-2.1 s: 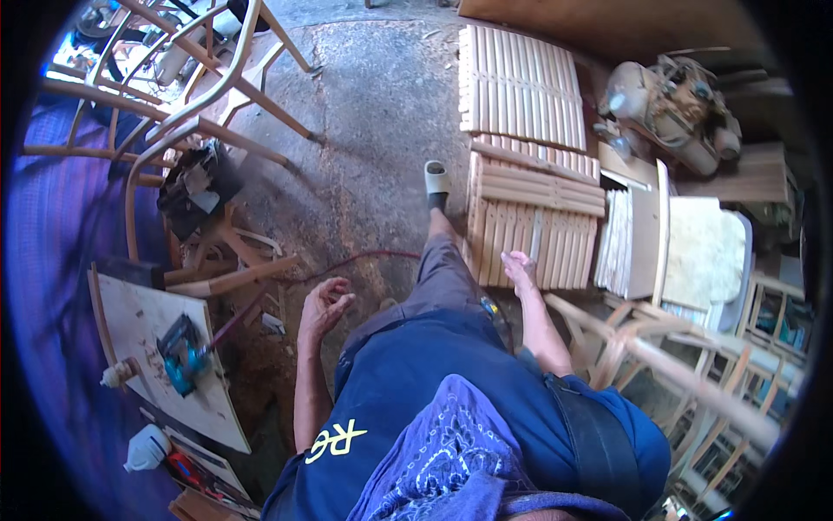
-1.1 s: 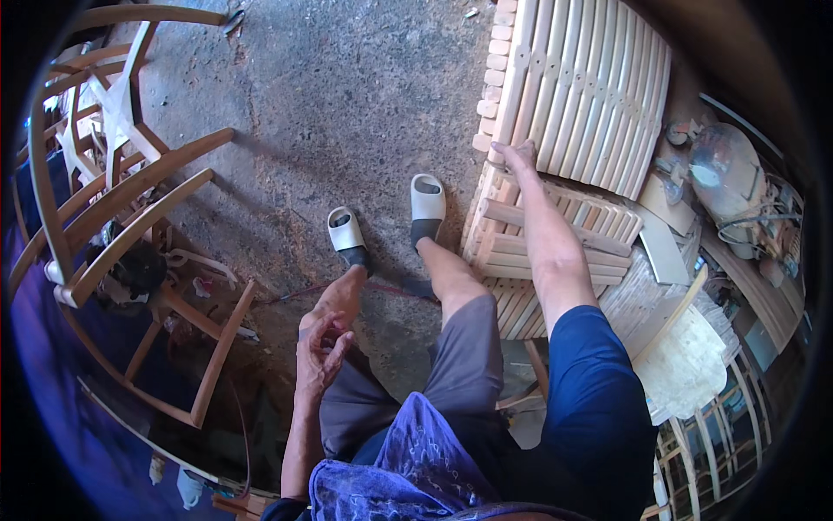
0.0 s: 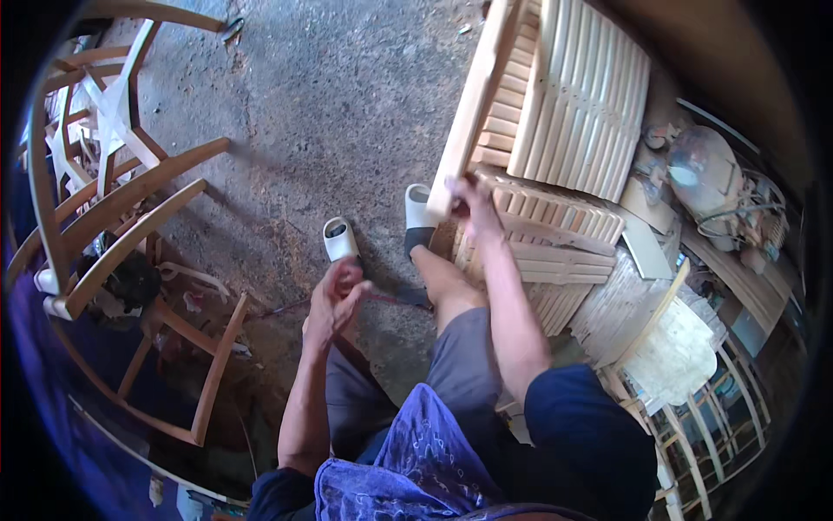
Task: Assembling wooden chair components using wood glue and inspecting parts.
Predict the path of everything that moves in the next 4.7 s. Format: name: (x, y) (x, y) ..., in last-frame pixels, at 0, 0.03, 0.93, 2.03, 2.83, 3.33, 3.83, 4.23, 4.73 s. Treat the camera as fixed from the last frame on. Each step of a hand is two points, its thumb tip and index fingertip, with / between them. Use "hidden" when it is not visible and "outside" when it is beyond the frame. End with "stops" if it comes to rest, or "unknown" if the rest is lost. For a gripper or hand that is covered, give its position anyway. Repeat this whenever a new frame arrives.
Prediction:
curved wooden slat with hole: (472, 98) (464, 106) (246, 448) outside outside (219, 495) (208, 487) (197, 480) (196, 477)
curved wooden slat with hole: (488, 95) (480, 103) (181, 430) outside (153, 483) (122, 428) (118, 407) (115, 417) (125, 435)
left hand: (367, 298)/(353, 266) (367, 292)/(351, 257) (318, 492)/(230, 449) outside (230, 516)/(225, 511) (215, 482)/(212, 479) (207, 474)/(205, 475) (197, 468)/(197, 467) (197, 466)/(197, 465)
right hand: (454, 179)/(451, 171) (449, 199)/(440, 188) (319, 500)/(309, 447) outside (172, 496)/(148, 478) (139, 443)/(123, 426) (128, 417)/(114, 401) (126, 420)/(120, 412) (136, 436)/(136, 425)

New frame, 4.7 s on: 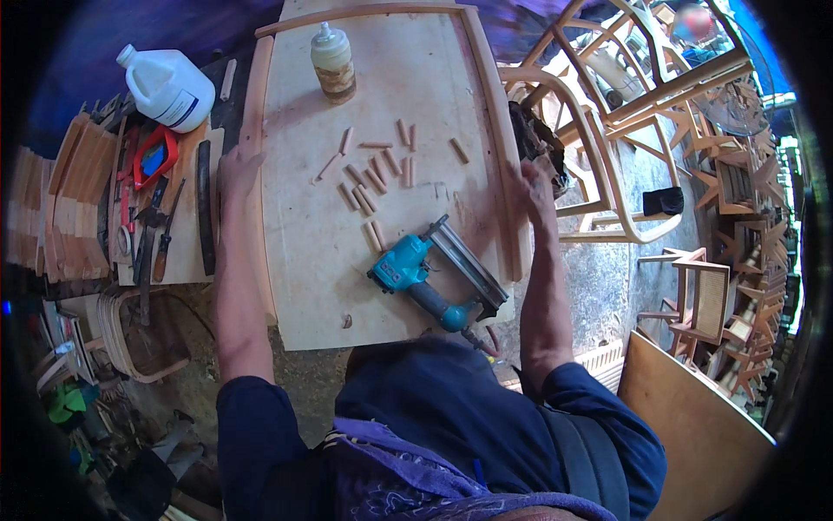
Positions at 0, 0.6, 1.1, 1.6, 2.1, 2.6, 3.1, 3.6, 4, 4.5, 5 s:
curved wooden slat with hole: (252, 150) (250, 155) (254, 150) (238, 133) (309, 194) (309, 194) hidden hidden hidden hidden hidden
curved wooden slat with hole: (505, 141) (504, 136) (503, 133) (499, 158) (530, 162) (530, 162) (530, 162) (530, 162) hidden hidden hidden
left hand: (262, 155)/(244, 148) (257, 160)/(239, 152) (263, 151)/(246, 148) (248, 138)/(241, 135) (453, 237)/(449, 203) (580, 339)/(587, 328) (580, 331)/(588, 317) (600, 323)/(605, 315) (620, 348)/(622, 344) (622, 378)/(620, 379) (605, 379)/(603, 385)
right hand: (508, 168)/(516, 180) (505, 209)/(528, 187) (507, 202)/(529, 183) (495, 194)/(507, 183) (551, 289)/(547, 278) (492, 421)/(488, 421) (491, 411)/(489, 410) (511, 407)/(507, 405) (514, 401)/(511, 399) (532, 412)/(527, 408) (525, 391)/(520, 388)

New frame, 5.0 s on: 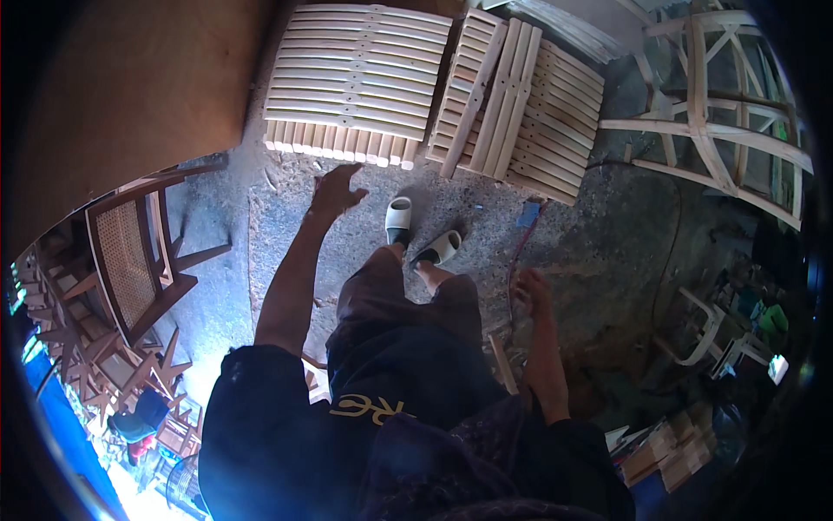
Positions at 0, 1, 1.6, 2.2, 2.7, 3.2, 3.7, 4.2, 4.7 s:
left hand: (366, 196)/(360, 168) (393, 139)/(405, 112) (398, 131)/(396, 107) (417, 105)/(412, 86) (424, 87)/(417, 68) (429, 87)/(422, 70) (391, 154)/(413, 111) (387, 137)/(405, 103) (386, 136)/(392, 115)
right hand: (522, 273)/(521, 271) (528, 156)/(548, 151) stops

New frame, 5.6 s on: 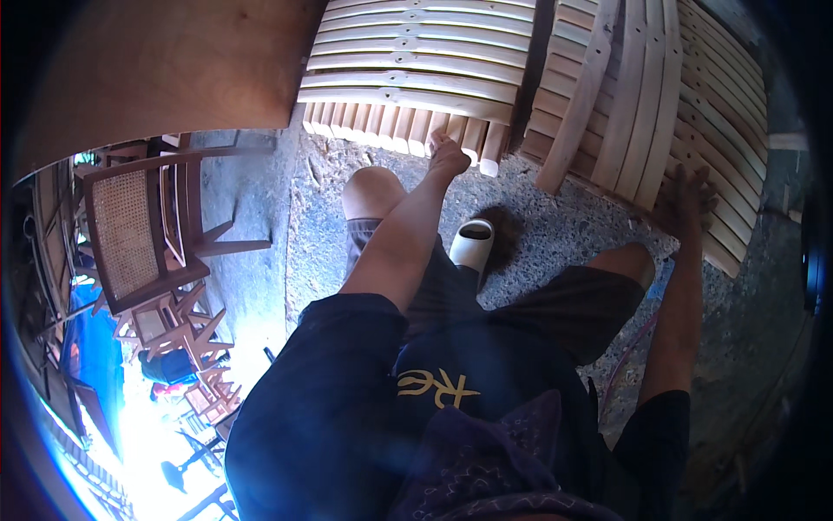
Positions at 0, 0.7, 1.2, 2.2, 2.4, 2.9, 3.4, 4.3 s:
left hand: (462, 159)/(440, 136) (445, 120)/(420, 117) (414, 95)/(363, 92) (469, 87)/(437, 47) (515, 115)/(516, 75) (514, 99)/(526, 80) (520, 112)/(526, 93) (520, 130)/(524, 109)
right hand: (678, 168)/(707, 170) (693, 178)/(719, 177) (696, 195)/(690, 172) (672, 191)/(686, 172) (676, 200)/(679, 181) (671, 196)/(671, 182) (684, 199)/(682, 182) (670, 192)/(676, 179)

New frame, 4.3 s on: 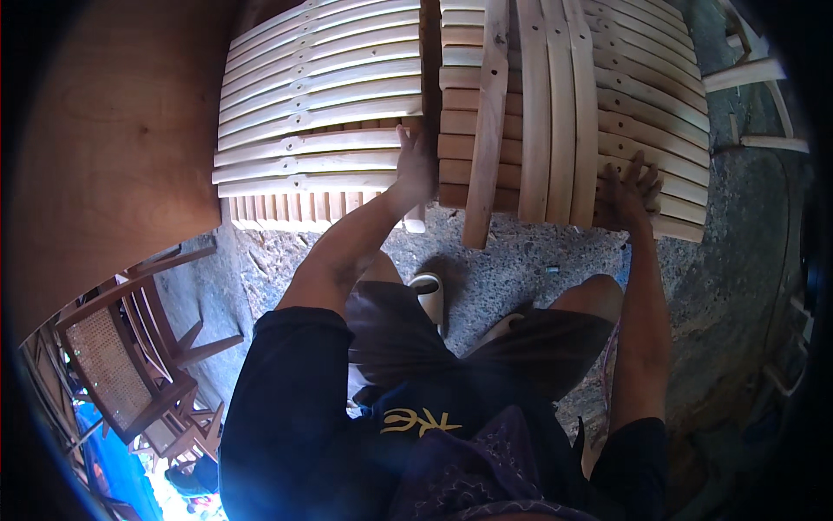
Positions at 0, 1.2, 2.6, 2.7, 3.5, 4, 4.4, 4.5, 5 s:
left hand: (434, 174)/(432, 150) (434, 139)/(433, 116) (432, 95)/(430, 73) (432, 95)/(429, 73) (440, 98)/(426, 65) (422, 111)/(416, 74) (396, 125)/(397, 119) (415, 143)/(412, 144) (470, 341)/(469, 334)
right hand: (606, 180)/(609, 164) (602, 186)/(629, 164) (603, 177)/(636, 160) (603, 177)/(635, 161) (608, 180)/(642, 168) (601, 169)/(638, 156) (599, 171)/(626, 156) (624, 183)/(631, 175) (532, 349)/(528, 348)

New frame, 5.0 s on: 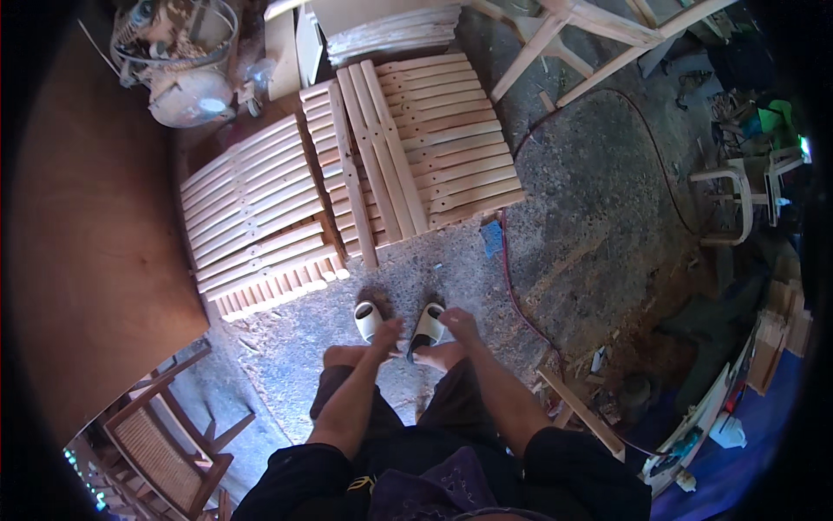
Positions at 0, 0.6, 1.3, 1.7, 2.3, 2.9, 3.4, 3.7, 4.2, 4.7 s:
left hand: (400, 322)/(401, 321) (483, 272)/(516, 293) (361, 292)/(349, 300) (385, 263)/(383, 258) (455, 230)/(444, 227) (571, 204)/(562, 202) (661, 266)/(655, 263) (650, 248)/(643, 243) (694, 297)/(692, 290) (730, 373)/(729, 370)
right hand: (441, 312)/(441, 315) (500, 304)/(493, 289) (490, 414)/(487, 411) (485, 431)/(479, 424) (568, 379)/(555, 375) (567, 408)/(560, 402) (598, 500)/(592, 506) (590, 499)/(584, 501) (621, 510)/(608, 513) (658, 497)/(644, 492)

